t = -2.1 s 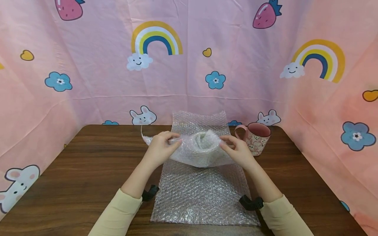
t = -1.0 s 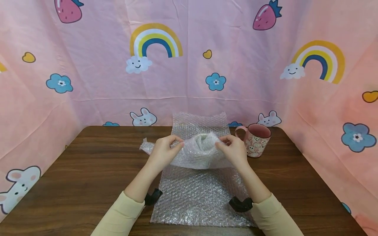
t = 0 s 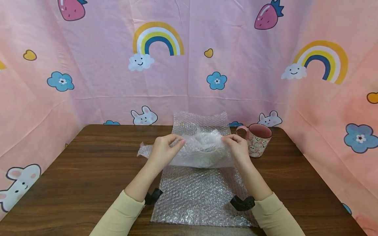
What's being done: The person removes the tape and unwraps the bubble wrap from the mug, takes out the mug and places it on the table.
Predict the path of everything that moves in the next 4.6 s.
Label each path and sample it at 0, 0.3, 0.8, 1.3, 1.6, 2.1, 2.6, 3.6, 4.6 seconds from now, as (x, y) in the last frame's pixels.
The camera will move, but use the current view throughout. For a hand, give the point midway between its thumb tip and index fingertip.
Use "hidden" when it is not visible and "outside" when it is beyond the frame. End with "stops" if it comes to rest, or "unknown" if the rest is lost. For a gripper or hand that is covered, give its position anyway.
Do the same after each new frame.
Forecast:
clear bubble wrap sheet: (198, 153) (199, 149) (199, 149) (199, 156) (197, 159) (197, 161) (198, 163) (197, 166) (195, 166)
left hand: (179, 140) (179, 140) (176, 142) (170, 149) (174, 148) (176, 148) (175, 149) (170, 162) (167, 160)
right hand: (216, 138) (219, 136) (223, 137) (223, 139) (223, 143) (227, 147) (227, 149) (221, 162) (215, 167)

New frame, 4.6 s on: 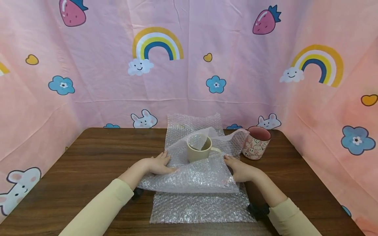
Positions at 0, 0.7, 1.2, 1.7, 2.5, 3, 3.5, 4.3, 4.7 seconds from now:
clear bubble wrap sheet: (196, 168) (195, 171) (195, 177) (194, 178) (195, 179) (195, 178) (196, 177) stops
left hand: (168, 163) (164, 179) (166, 185) (165, 183) (169, 162) (176, 144) (177, 142) (179, 147) (179, 148)

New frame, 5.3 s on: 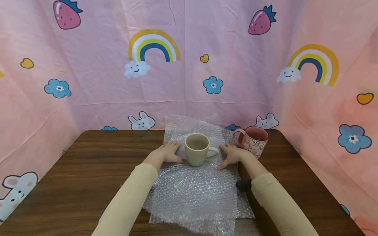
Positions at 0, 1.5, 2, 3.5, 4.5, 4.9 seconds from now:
right hand: (213, 156) (216, 152) (217, 146) (209, 151) (209, 154) (207, 155)

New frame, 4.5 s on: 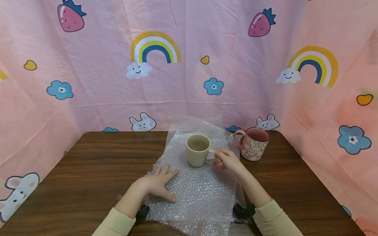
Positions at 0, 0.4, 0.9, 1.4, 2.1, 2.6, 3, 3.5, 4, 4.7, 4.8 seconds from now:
cream ceramic mug: (198, 150) (198, 150) (198, 151) (204, 150) (216, 147) (225, 147) (232, 148) (240, 151) (250, 154) (259, 158) (259, 159)
right hand: (209, 155) (208, 155) (210, 157) (216, 154) (228, 150) (238, 148) (246, 149) (254, 151) (265, 154) (274, 159) (275, 159)

